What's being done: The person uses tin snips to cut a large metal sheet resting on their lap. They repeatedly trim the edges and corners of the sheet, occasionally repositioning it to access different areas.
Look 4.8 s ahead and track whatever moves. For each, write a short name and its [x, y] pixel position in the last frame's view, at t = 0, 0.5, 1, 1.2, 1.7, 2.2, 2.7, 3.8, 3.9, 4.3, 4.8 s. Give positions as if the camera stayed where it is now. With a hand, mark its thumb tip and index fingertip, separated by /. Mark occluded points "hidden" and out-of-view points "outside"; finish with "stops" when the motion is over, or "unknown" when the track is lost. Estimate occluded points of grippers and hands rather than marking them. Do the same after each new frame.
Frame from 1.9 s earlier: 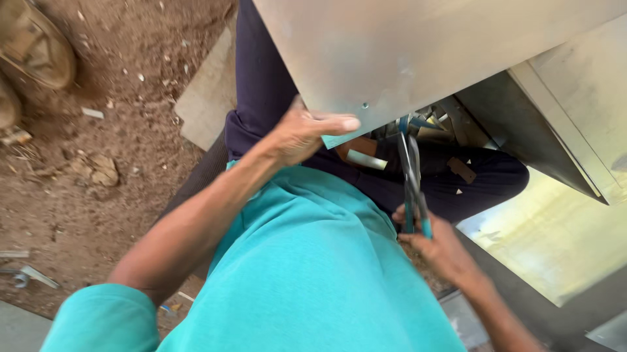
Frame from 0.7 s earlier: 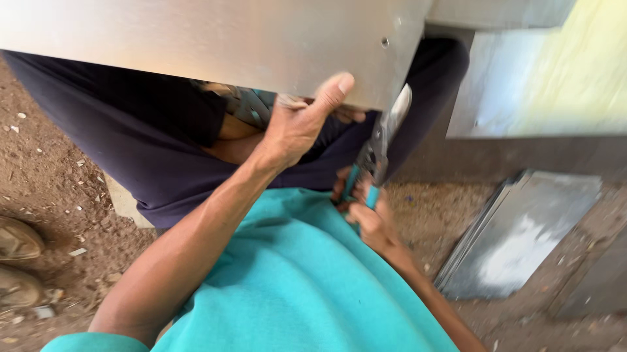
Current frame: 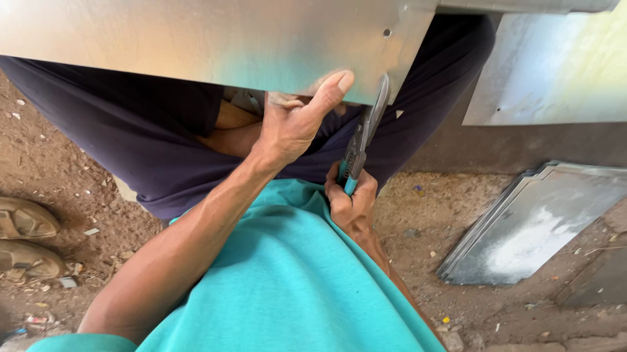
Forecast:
large metal sheet: [235, 41] [220, 30] outside outside outside outside outside [249, 20] [252, 19] [258, 8] outside
tin snips with teal handles: [362, 142] [375, 124] [423, 106] [439, 149] [410, 130] [437, 114] [408, 135] [345, 130] [340, 126] [380, 142] [383, 132]
left hand: [346, 89]/[349, 85] [346, 100]/[350, 100] [357, 113]/[354, 94] [405, 98]/[393, 85] [439, 57]/[431, 46] [470, 62]/[454, 55] [419, 65]/[411, 64] [276, 138]/[265, 101] [279, 139]/[271, 109] [266, 134]/[264, 105] [374, 71]/[385, 67]
right hand: [335, 190]/[331, 180] [341, 176]/[336, 165] [422, 152]/[426, 152] [419, 183]/[416, 182] [381, 180]/[371, 147] [397, 157]/[388, 147] [388, 184]/[378, 171] [374, 167]/[373, 161] [375, 164]/[375, 158] [405, 177]/[401, 176] [360, 186]/[352, 166]

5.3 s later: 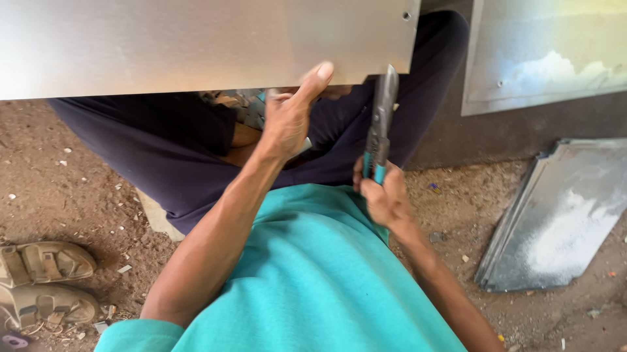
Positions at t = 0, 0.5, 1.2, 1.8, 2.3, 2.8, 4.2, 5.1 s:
large metal sheet: [216, 44] [224, 47] [223, 43] [222, 42] [211, 40] [214, 51] [188, 64] [209, 45]
tin snips with teal handles: [380, 132] [395, 129] [391, 110] [405, 116] [370, 108] [389, 180] [338, 123] [385, 122]
left hand: [332, 75]/[341, 70] [335, 77]/[342, 75] [346, 68]/[354, 67] [352, 71]/[353, 62] [360, 69]/[359, 61] [195, 83]/[216, 98] [306, 58]/[314, 54] [339, 45]/[334, 46]
right hand: [364, 184]/[356, 172] [403, 176]/[396, 169] [378, 160]/[376, 155] [409, 171]/[403, 163] [343, 167]/[344, 157] [387, 209]/[392, 210] [322, 176]/[311, 151] [372, 164]/[366, 159]

